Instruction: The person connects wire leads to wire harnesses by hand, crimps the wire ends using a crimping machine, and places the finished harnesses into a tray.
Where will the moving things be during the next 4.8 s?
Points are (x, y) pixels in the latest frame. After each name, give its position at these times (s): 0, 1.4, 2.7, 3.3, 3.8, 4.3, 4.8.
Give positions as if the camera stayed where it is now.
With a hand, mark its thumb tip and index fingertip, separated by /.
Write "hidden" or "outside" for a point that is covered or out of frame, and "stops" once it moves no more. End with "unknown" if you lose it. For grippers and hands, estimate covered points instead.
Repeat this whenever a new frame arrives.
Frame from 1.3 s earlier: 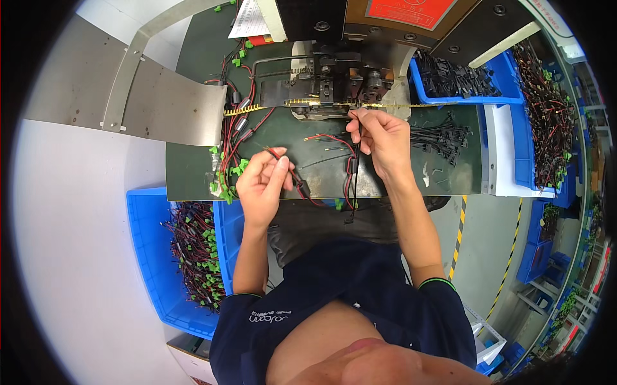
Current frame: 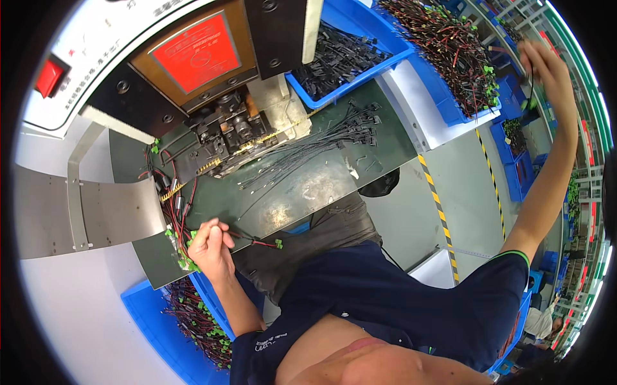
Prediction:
red-black wire harness with green connectors: (241, 241) (260, 234) (282, 225) stops
black wire lead: hidden (280, 211) (283, 218) (284, 219) (289, 222) (288, 224) (291, 228)
left hand: (216, 227)/(214, 217) (236, 218)/(231, 211) (264, 211)/(260, 205) (265, 214)/(260, 210) (262, 215)/(257, 207) (262, 214)/(259, 209) (262, 212)/(260, 211)
right hand: (527, 47)/(519, 47) (314, 210)/(313, 204) (282, 216)/(278, 214) (281, 215)/(277, 214) (281, 213)/(275, 213) (277, 215)/(272, 213) (272, 210)/(270, 206)

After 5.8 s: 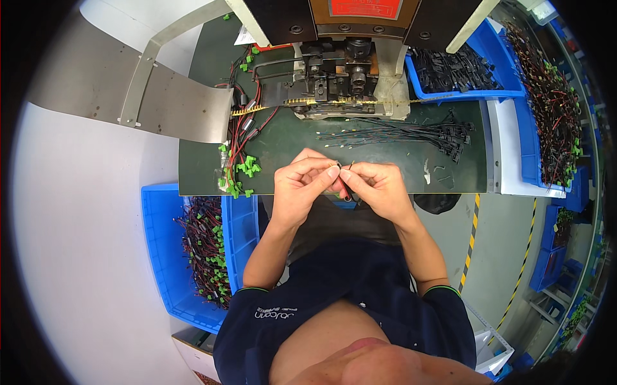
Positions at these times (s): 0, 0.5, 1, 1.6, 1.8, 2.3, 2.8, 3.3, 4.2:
red-black wire harness with green connectors: (347, 195) (350, 194) (352, 176) (352, 167) (352, 167) (360, 183) hidden hidden hidden
black wire lead: (355, 199) (357, 199) (360, 174) (359, 174) (360, 175) hidden hidden hidden hidden
red-black wire harness with green connectors: hidden hidden (268, 152) (273, 158) (273, 159) (246, 173) (238, 193) (259, 245) (341, 181)
left hand: (334, 172)/(336, 166) (333, 178)/(330, 173) (278, 158)/(277, 143) (292, 163)/(294, 153) (293, 162)/(292, 154) (245, 168)/(246, 157) (181, 192)/(193, 168) (199, 280)/(210, 263) (314, 146)/(316, 139)
right hand: (344, 174)/(336, 181) (345, 168)/(337, 171) (357, 125)/(348, 128) (356, 111)/(349, 116) (357, 109)/(349, 114) (379, 136)/(369, 146) unknown

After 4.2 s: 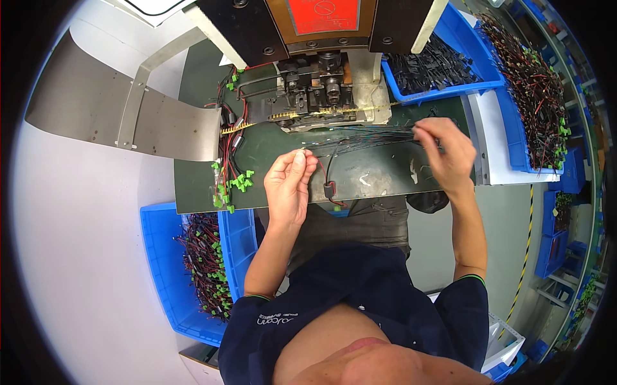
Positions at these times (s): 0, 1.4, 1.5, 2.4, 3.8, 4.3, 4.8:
red-black wire harness with green connectors: (330, 189) (322, 199) (325, 198) (321, 197) (326, 200) stops
black wire lead: hidden (411, 144) (421, 158) (335, 190) (331, 198) (334, 201) (336, 203)
left hand: (300, 157)/(302, 151) (299, 155)/(305, 151) (297, 159)/(303, 153) (301, 173)/(300, 167) (311, 179)/(311, 171) (312, 180)/(317, 171) (314, 180)/(317, 170)
right hand: (416, 129)/(422, 124) (416, 160)/(421, 159) (430, 169)/(432, 169) (351, 203)/(351, 201) (320, 183)/(316, 184) stops

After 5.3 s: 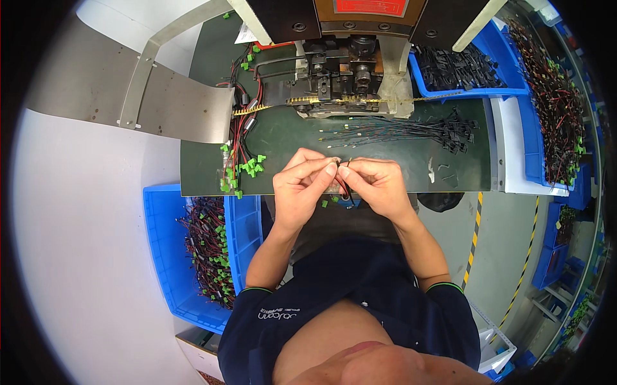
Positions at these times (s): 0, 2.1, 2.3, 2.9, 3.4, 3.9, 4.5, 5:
red-black wire harness with green connectors: (345, 193) (384, 188) (527, 218) (566, 89) hidden hidden hidden hidden
black wire lead: (352, 197) (406, 185) (514, 241) hidden hidden hidden hidden hidden
red-black wire harness with green connectors: hidden (232, 172) (233, 177) (242, 182) (227, 165) (198, 167) (184, 169) (191, 171)
black wire lead: hidden hidden hidden hidden hidden hidden (405, 178) (398, 196)
left hand: (332, 168)/(336, 158) (212, 174)/(209, 170) (196, 185)/(197, 177) (194, 170)/(189, 171) (159, 180)/(163, 165) (126, 194)/(129, 189) (120, 196)/(121, 187) (121, 191)/(125, 186)
right hand: (342, 172)/(336, 174) (398, 149)/(389, 158) (575, 201)/(562, 199) (579, 86)/(576, 74) (399, 135)/(394, 126) (403, 132)/(398, 125) (453, 135)/(456, 125) (407, 195)/(410, 189)

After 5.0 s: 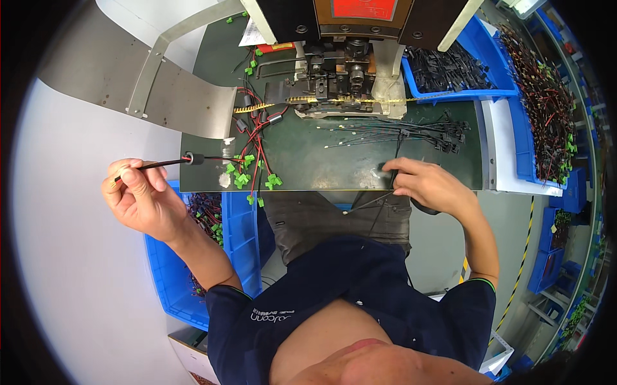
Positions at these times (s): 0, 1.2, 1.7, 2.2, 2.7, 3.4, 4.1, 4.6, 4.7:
red-black wire harness with green connectors: (194, 160) (170, 202) (226, 190) (175, 234) (329, 192) (333, 188) stops
black wire lead: (390, 191) (383, 155) (303, 169) (313, 164) (323, 159) (349, 172) (353, 167) (354, 169) (356, 163)
left hand: (125, 174)/(129, 170) (99, 244)/(107, 228) (174, 196)/(172, 188) (111, 278)/(116, 269) (302, 176)/(306, 165) (315, 165)/(314, 157) (322, 169)/(320, 167) (320, 162)/(326, 154) (319, 158)/(324, 152)
right hand: (400, 192)/(403, 186) (392, 157)/(395, 155) (313, 170)/(306, 166) (268, 149)/(268, 154) (332, 170)/(327, 169) (331, 178)/(329, 172) (335, 167)/(332, 166) (331, 172)/(328, 170) (343, 165)/(337, 162)

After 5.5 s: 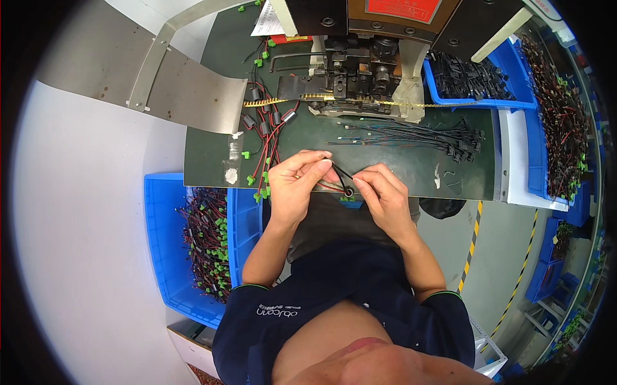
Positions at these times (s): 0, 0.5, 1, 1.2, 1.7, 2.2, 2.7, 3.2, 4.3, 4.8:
red-black wire harness with green connectors: (347, 192) (346, 193) (344, 194) (344, 194) (348, 196) (350, 196) (352, 198) (361, 188) (367, 166) (494, 232)
black wire lead: (351, 177) (350, 191) (347, 204) (344, 200) (353, 199) (356, 198) (359, 200) (368, 187) (368, 181) (498, 258)
red-black wire harness with green connectors: hidden hidden hidden hidden hidden hidden hidden hidden (275, 145) (211, 172)
left hand: (326, 164)/(328, 153) (331, 169)/(332, 168) (331, 164)/(331, 164) (331, 163)/(332, 164) (333, 163)/(335, 163) (337, 167)/(343, 159) (339, 167)/(344, 158) (311, 159)/(309, 156) (280, 158)/(277, 151) (177, 169)/(177, 155)
right hand: (357, 182)/(358, 177) (344, 173)/(346, 170) (343, 165)/(343, 169) (344, 161)/(341, 165) (340, 169)/(333, 174) (348, 169)/(340, 172) (349, 170)/(342, 170) (366, 149)/(359, 152) (373, 108)/(366, 113) (525, 210)/(517, 214)

